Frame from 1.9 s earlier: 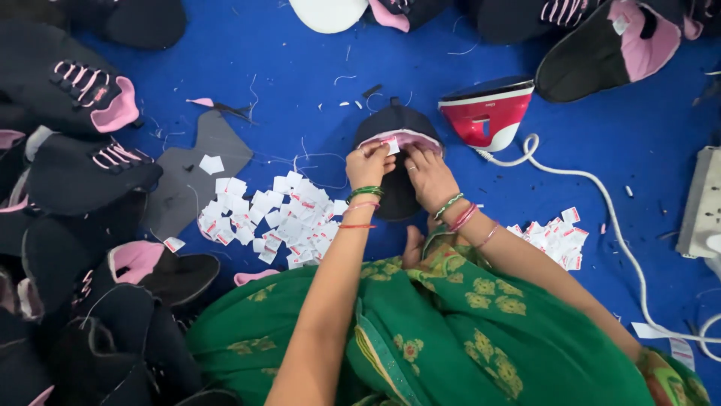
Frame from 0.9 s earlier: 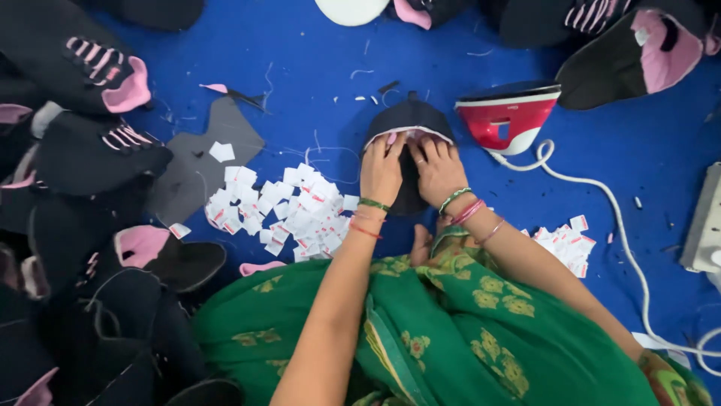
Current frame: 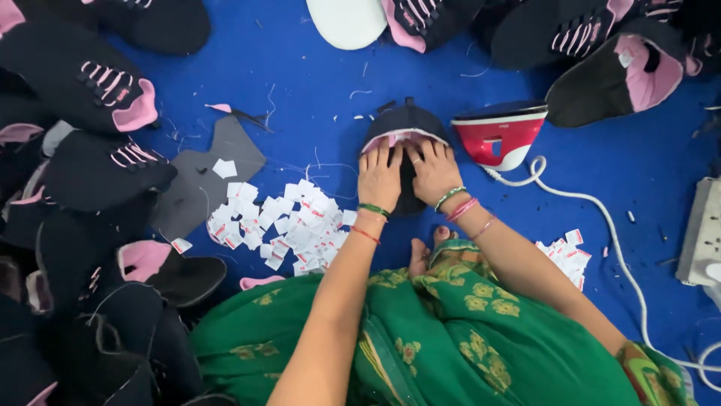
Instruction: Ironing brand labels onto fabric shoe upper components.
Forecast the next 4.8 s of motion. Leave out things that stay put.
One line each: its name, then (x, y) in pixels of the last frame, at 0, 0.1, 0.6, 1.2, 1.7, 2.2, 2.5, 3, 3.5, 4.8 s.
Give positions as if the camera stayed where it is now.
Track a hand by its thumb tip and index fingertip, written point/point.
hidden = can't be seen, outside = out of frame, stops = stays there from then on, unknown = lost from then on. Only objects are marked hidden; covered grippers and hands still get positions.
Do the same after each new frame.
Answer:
red and white electric iron: (499, 136) (499, 136) (499, 136) (504, 131) (455, 188) (449, 172) (443, 171) (447, 178) (428, 165) (431, 176)
left hand: (396, 164)/(399, 143) (396, 165)/(398, 142) (396, 165)/(397, 142) (401, 162)/(401, 137) (401, 164)/(402, 138) (403, 164)/(400, 136) (405, 165)/(400, 136) (401, 194)/(390, 163) (401, 197)/(393, 166) (399, 203)/(394, 173)
right hand: (417, 175)/(407, 141) (416, 176)/(407, 142) (415, 172)/(406, 140) (491, 159)/(516, 149) (448, 189)/(458, 154) (431, 161)/(443, 133) (426, 157)/(434, 130) (429, 160)/(440, 133) (409, 151)/(412, 124) (411, 165)/(423, 137)

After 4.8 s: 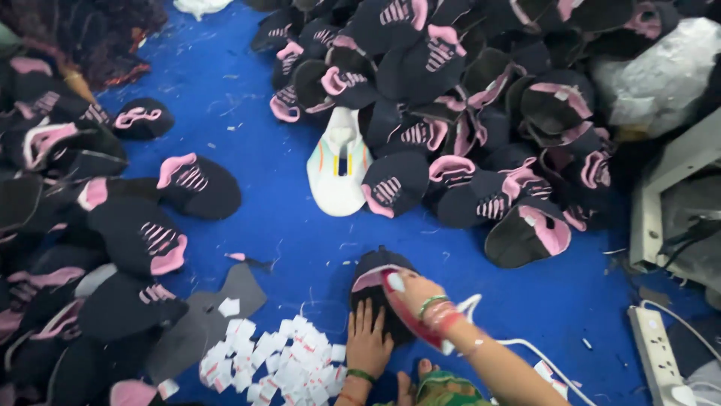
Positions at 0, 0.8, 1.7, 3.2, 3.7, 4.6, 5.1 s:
red and white electric iron: (412, 304) (426, 306) (454, 305) (463, 274) stops
black shoe upper with pink lining: (130, 307) (130, 307) (130, 307) (130, 307) (349, 262) (399, 298) (398, 304)
left hand: (388, 334)/(381, 305) (381, 329)/(375, 302) (395, 309)/(378, 278) (159, 287)/(108, 288) (360, 295)/(365, 279) (377, 322)/(382, 306) (232, 299)/(225, 286)
right hand: (394, 296)/(401, 273) (405, 298)/(411, 287) (449, 316)/(465, 303) (492, 359)/(497, 349) (430, 319)/(426, 300) (395, 323)/(388, 292) (406, 335)/(393, 300)

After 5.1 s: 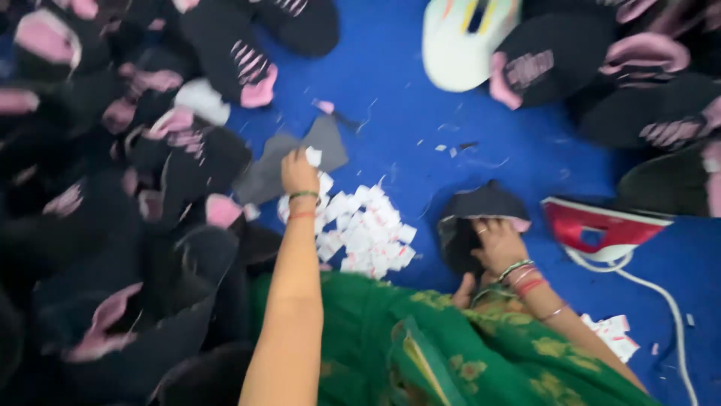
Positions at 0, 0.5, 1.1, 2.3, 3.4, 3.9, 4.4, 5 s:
red and white electric iron: (603, 229) (603, 229) (603, 229) (603, 229) (603, 229) (603, 229) (595, 239) (538, 241)
black shoe upper with pink lining: (479, 226) (469, 233) (466, 225) (464, 227) (467, 218) (469, 221) (476, 221) (476, 219)
small white brand label: (313, 157) (350, 175) (463, 240) (475, 210) hidden hidden (475, 205) (475, 205)
left hand: (311, 167)/(307, 151) (349, 177)/(354, 176) (460, 233)/(462, 232) (469, 208)/(468, 206) (455, 225)/(467, 201) (458, 223)/(465, 204) (462, 219)/(470, 203) (465, 220)/(473, 204)
right hand: (476, 257)/(476, 219) (468, 258)/(469, 220) (467, 247)/(472, 219) (464, 257)/(475, 216) (464, 245)/(474, 204) (467, 248)/(476, 211) (570, 254)/(594, 251) (495, 230)/(512, 207)

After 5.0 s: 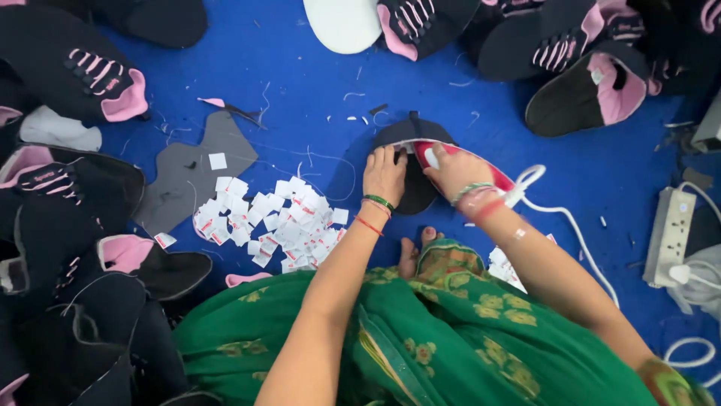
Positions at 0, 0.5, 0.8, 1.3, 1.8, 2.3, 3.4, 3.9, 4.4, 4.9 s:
red and white electric iron: (462, 171) (457, 198) (457, 182) (471, 222) (444, 194) (445, 203) (433, 182) (496, 209) (530, 134) (513, 140)
black shoe upper with pink lining: (410, 164) (408, 176) (406, 173) (411, 168) (412, 174) (410, 168) (405, 163) (435, 31) hidden hidden
left hand: (398, 167)/(402, 149) (395, 184)/(399, 164) (395, 178)/(399, 160) (388, 183)/(394, 164) (386, 187)/(383, 152) (380, 183)/(383, 147) (374, 175)/(375, 143) (418, 3)/outside (307, 129)/(312, 104) (60, 220)/(33, 216)
right hand: (426, 170)/(438, 143) (427, 183)/(440, 163) (417, 178)/(427, 157) (444, 198)/(455, 176) (413, 175)/(418, 150) (420, 186)/(429, 163) (405, 163)/(415, 144) (486, 202)/(503, 186) (519, 152)/(539, 133) (511, 172)/(527, 157)

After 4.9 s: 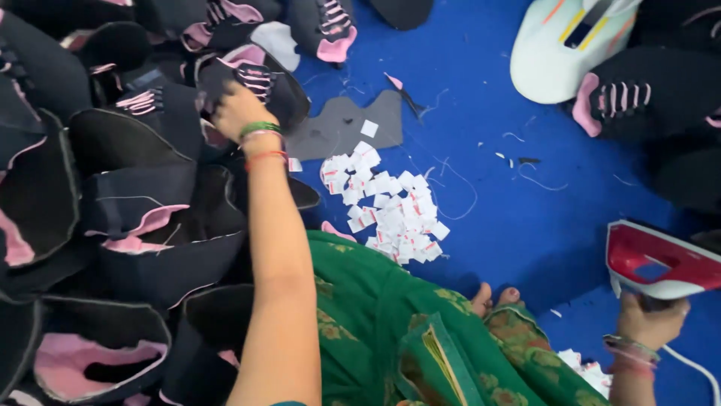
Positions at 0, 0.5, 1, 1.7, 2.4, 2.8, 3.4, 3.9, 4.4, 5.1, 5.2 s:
red and white electric iron: (659, 265) (686, 274) (686, 274) (686, 274) (686, 274) (686, 274) (686, 274) (686, 274) (686, 274) (691, 274) (660, 293)
black shoe upper with pink lining: (220, 96) (539, 212) (535, 236) (530, 252) (529, 248) (521, 254) (525, 251) (536, 245) stops
small white brand label: hidden hidden hidden (626, 398) (531, 283) (528, 235) (531, 240) (551, 226) (549, 224) hidden hidden
left hand: (254, 105)/(241, 93) (516, 242)/(532, 236) (510, 245)/(524, 209) (504, 286)/(533, 253) (527, 288)/(533, 280) (520, 227)/(523, 223) (523, 236)/(522, 232) (523, 232)/(537, 228) (522, 239)/(538, 224) stops
right hand: (633, 296)/(662, 291) (547, 258)/(575, 239) (518, 292)/(537, 272) (620, 402)/outside (534, 293)/(536, 287) (542, 270)/(542, 243) (534, 281)/(537, 252) (540, 264)/(542, 236) (543, 260)/(549, 231) (652, 286)/(675, 296) (639, 298)/(673, 306)

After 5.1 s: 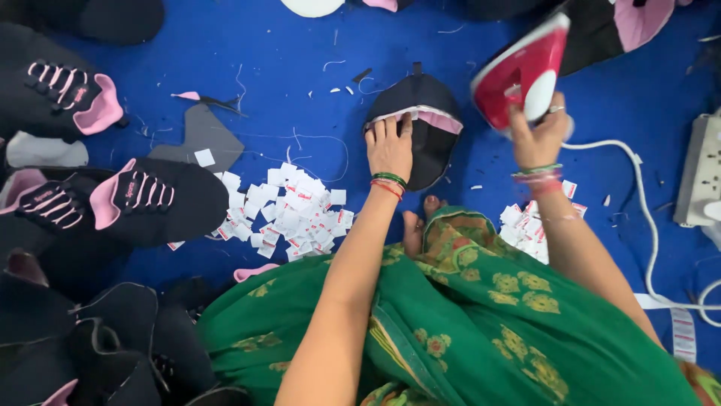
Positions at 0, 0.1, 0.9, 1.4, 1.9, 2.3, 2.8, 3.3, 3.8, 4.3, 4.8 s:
red and white electric iron: (522, 79) (509, 118) (474, 140) (458, 135) (442, 148) (442, 145) (444, 145) (465, 147) (447, 146) (513, 168) (532, 62)
black shoe upper with pink lining: (415, 130) (413, 130) (414, 126) (412, 125) (410, 133) (411, 132) (412, 130) (413, 133) (411, 130) (404, 107) hidden
left hand: (402, 135)/(406, 113) (402, 135)/(405, 113) (401, 137)/(403, 112) (397, 144)/(399, 125) (393, 162)/(373, 125) (392, 160)/(372, 125) (392, 160)/(372, 125) (389, 160)/(371, 125) (391, 154)/(373, 119) (389, 34)/(390, 33) (266, 121)/(242, 99)
right hand: (512, 104)/(534, 96) (506, 124)/(535, 109) (438, 143)/(452, 112) (423, 125)/(437, 104) (418, 130)/(430, 101) (416, 133)/(429, 107) (417, 138)/(432, 108) (432, 151)/(449, 127) (420, 131)/(426, 102) (504, 162)/(522, 145) (531, 92)/(550, 63)

